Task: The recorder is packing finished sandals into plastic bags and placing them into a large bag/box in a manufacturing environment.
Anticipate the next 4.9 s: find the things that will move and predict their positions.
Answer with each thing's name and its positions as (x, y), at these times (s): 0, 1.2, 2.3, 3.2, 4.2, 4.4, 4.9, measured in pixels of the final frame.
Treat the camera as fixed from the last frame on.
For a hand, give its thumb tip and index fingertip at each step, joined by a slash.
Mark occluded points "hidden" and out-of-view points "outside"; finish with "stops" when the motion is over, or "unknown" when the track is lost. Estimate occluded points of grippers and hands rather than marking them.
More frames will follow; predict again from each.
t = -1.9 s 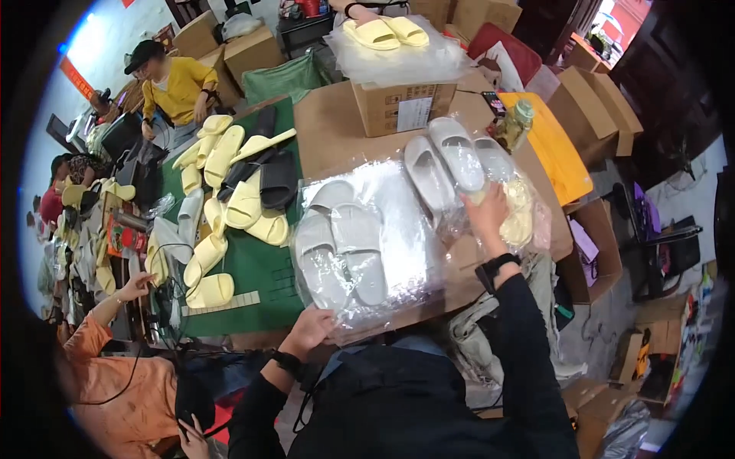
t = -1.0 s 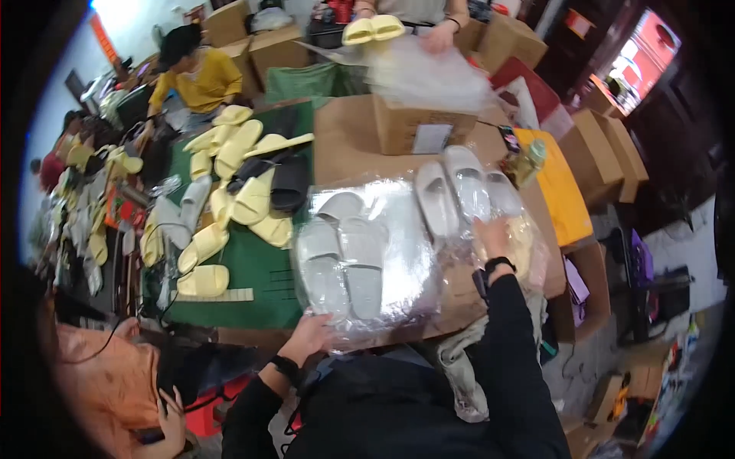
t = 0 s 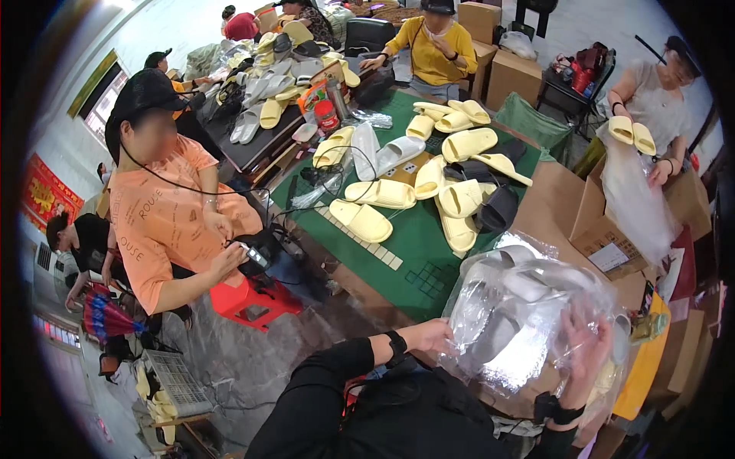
bagged pair of gray sandals: (482, 316) (478, 296) (475, 292) (471, 297) (475, 281) (480, 278) (471, 272)
bagged pair of light gray sandals: (549, 293) (506, 309) (509, 305) (506, 300) hidden hidden hidden
bagged pair of gray sandals: (618, 339) (618, 339) (618, 339) (604, 301) (524, 298) (528, 295) (515, 299)
left hand: (453, 337)/(461, 325) (464, 327)/(468, 321) (453, 328)/(453, 334) (460, 331)/(463, 324) (464, 316)/(476, 330) (469, 335)/(476, 340) (453, 334)/(457, 332)
right hand: (601, 316)/(596, 300) (509, 352)/(505, 359) (545, 344)/(568, 342) (611, 320)/(613, 316) (479, 346)/(481, 338) (462, 358)/(463, 346) (580, 358)/(601, 363)

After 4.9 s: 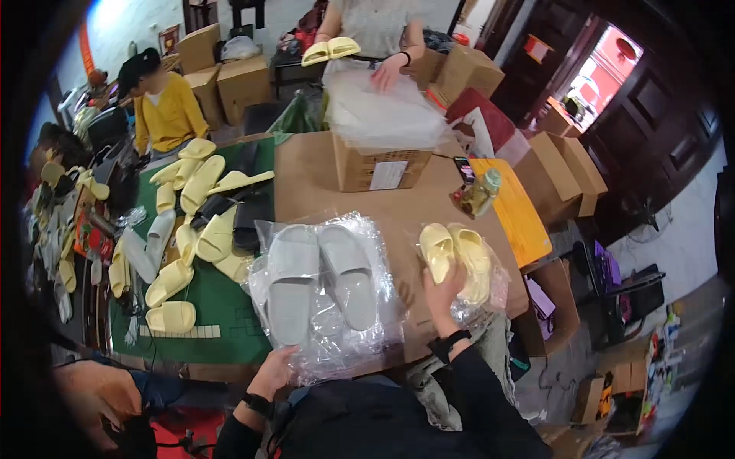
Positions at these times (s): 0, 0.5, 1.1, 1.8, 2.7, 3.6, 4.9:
bagged pair of gray sandals: (264, 293) (269, 285) (271, 298) (291, 301) hidden hidden hidden
bagged pair of gray sandals: (319, 281) (323, 283) (323, 283) (289, 277) hidden hidden (393, 306)
bunch of bagged yellow sandals: (456, 258) (453, 252) (435, 251) (339, 262) (319, 269) (325, 260) (498, 187)
left hand: (296, 350)/(301, 345) (297, 349)/(304, 347) (300, 347)/(306, 347) (317, 333)/(326, 330) (316, 345)/(324, 338) (298, 338)/(314, 336) (280, 346)/(290, 346)
right hand: (427, 273)/(452, 260) (467, 274)/(477, 276) (456, 274)/(456, 276) (385, 327)/(384, 309) (350, 314)/(344, 313) (357, 299)/(349, 298) (547, 264)/(536, 252)

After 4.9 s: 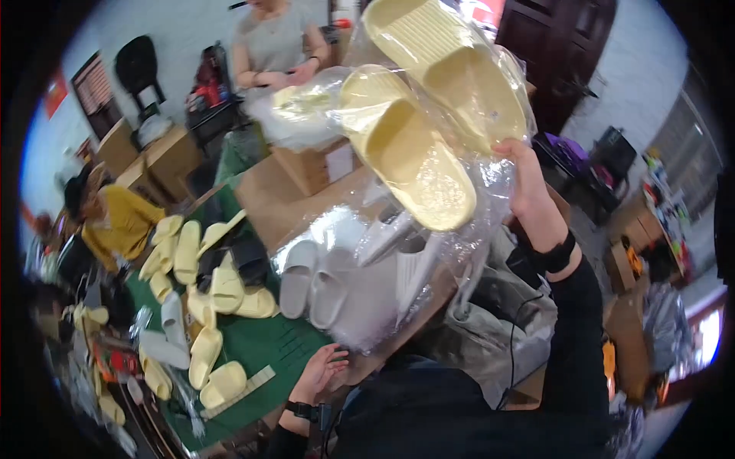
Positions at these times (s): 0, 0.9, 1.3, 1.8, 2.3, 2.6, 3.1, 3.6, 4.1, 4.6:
bagged pair of gray sandals: (404, 250) (548, 306) (516, 296) (520, 267) (511, 256) (522, 257) (508, 288) (511, 294) (493, 313) (489, 305)
bunch of bagged yellow sandals: (431, 109) (640, 220) (620, 221) (555, 306) (571, 282) (536, 295) (489, 316) (497, 321) (523, 316) (523, 316)
green woven sack: (500, 321) (519, 280) (517, 305) (521, 272) (515, 273) (505, 284) (543, 283) stops
left hand: (331, 348)/(339, 345) (452, 346)/(463, 334) (457, 358)/(466, 360) (466, 355)/(474, 358) (460, 348)/(470, 345) (464, 351)/(471, 350) (458, 351)/(470, 348) (453, 356)/(465, 352) (457, 358)/(466, 355) (458, 361)/(466, 356)
right hand: (498, 142)/(486, 141) (643, 263)/(638, 257) (599, 283)/(599, 271) (547, 349)/(557, 333) (569, 324)/(571, 311) (538, 328)/(539, 323) (482, 336)/(482, 334) (484, 332)/(481, 321) (473, 335)/(474, 321) (474, 307)/(479, 301)

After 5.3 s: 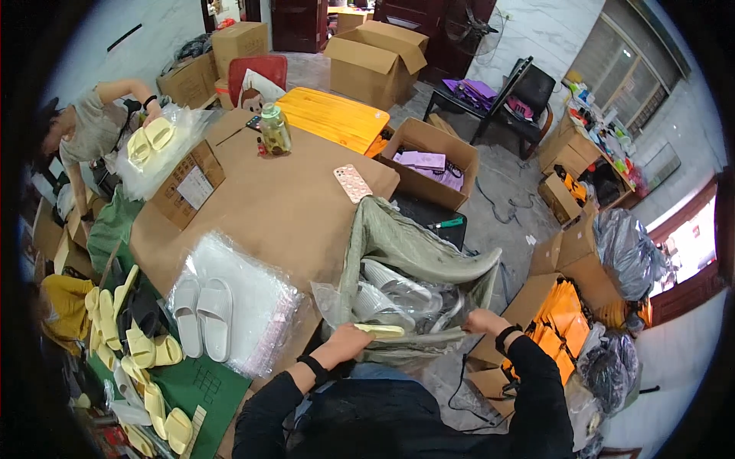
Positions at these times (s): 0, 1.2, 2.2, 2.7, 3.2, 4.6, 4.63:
pair of gray sandals: (203, 318) (203, 318) (203, 318) (203, 318) (203, 318) (221, 299) (223, 299)
green woven sack: (413, 281) (383, 275) (374, 285) (379, 301) (334, 277) hidden hidden
clear plastic bag: hidden hidden hidden hidden (216, 301) (229, 307) (232, 305)
left hand: (361, 344)/(368, 339) (356, 343)/(361, 332) (295, 413)/(291, 410) (271, 407)/(267, 402) (271, 381)/(266, 364) (281, 350)/(280, 341) (280, 350)/(278, 341)
right hand: (464, 331)/(470, 327) (386, 244)/(386, 236) (380, 209)/(375, 199) (345, 231)/(351, 227) (246, 363)/(240, 352) (244, 309)/(238, 293) (250, 310)/(243, 294)

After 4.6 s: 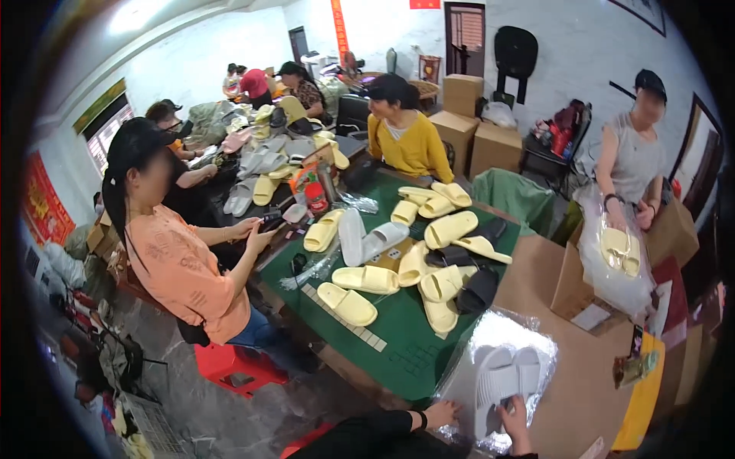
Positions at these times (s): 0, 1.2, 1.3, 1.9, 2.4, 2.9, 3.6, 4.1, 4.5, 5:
pair of gray sandals: (505, 383) (476, 415) (475, 416) (472, 419) (459, 421) (464, 420) (495, 401) (502, 389) (514, 374) (489, 371)
clear plastic bag: (490, 379) (499, 361) (498, 362) (499, 363) (498, 366) (499, 364) (499, 376) (501, 379) (513, 370) (499, 376)
left hand: (444, 421)/(451, 418) (441, 406)/(448, 402) (444, 403)/(451, 399) (450, 398)/(453, 390) (453, 403)/(458, 400) (461, 382)/(470, 373) (478, 388)/(493, 373) (476, 398)/(495, 386) (462, 414)/(487, 408) (467, 398)/(479, 393)
right hand: (494, 407)/(506, 395) (487, 448)/(489, 433) (489, 452)/(489, 434) (488, 452)/(486, 440) (485, 442)/(481, 432) (489, 441)/(485, 432) (479, 425)/(488, 416) (478, 411)/(492, 404) (485, 393)/(499, 385) (480, 381)/(484, 371)

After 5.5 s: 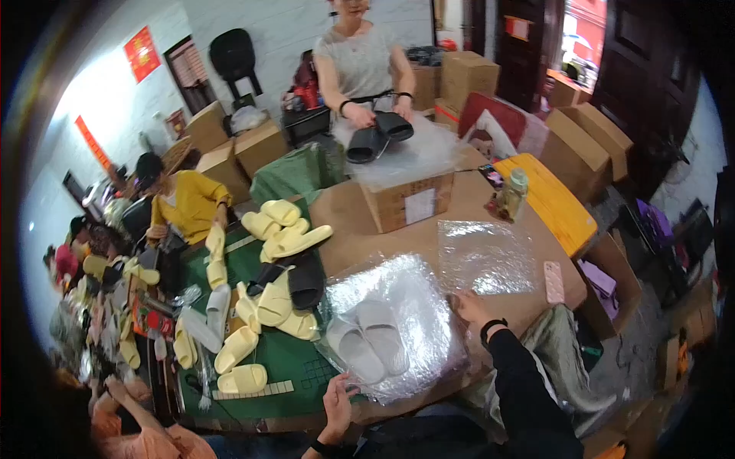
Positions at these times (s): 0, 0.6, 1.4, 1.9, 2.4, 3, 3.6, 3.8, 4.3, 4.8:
pair of gray sandals: (367, 342) (367, 345) (307, 411) (312, 376) (398, 306) (406, 316) (399, 317) (435, 277) (477, 261) (477, 261)
clear plastic bag: (377, 335) (372, 339) (303, 410) (315, 375) (400, 307) (407, 319) (400, 320) (431, 279) (480, 265) (480, 265)
empty clear plastic bag: (486, 257) (486, 257) (375, 324) (384, 327) hidden hidden hidden hidden hidden hidden
left hand: (337, 381)/(347, 376) (344, 382)/(351, 376) (260, 418)/(269, 409) (256, 385)/(265, 369) (383, 359)/(386, 341) (391, 394)/(398, 377) (390, 396)/(395, 380) (390, 395)/(393, 379) (382, 388)/(383, 376) (381, 382)/(379, 368)
right hand: (458, 308)/(454, 295) (463, 289)/(463, 284) (360, 347)/(356, 328) (380, 376)/(383, 364) (388, 389)/(387, 376) (414, 403)/(422, 395) (430, 307)/(426, 312) (468, 241)/(460, 249) (488, 296)/(500, 287) (434, 318)/(446, 310)

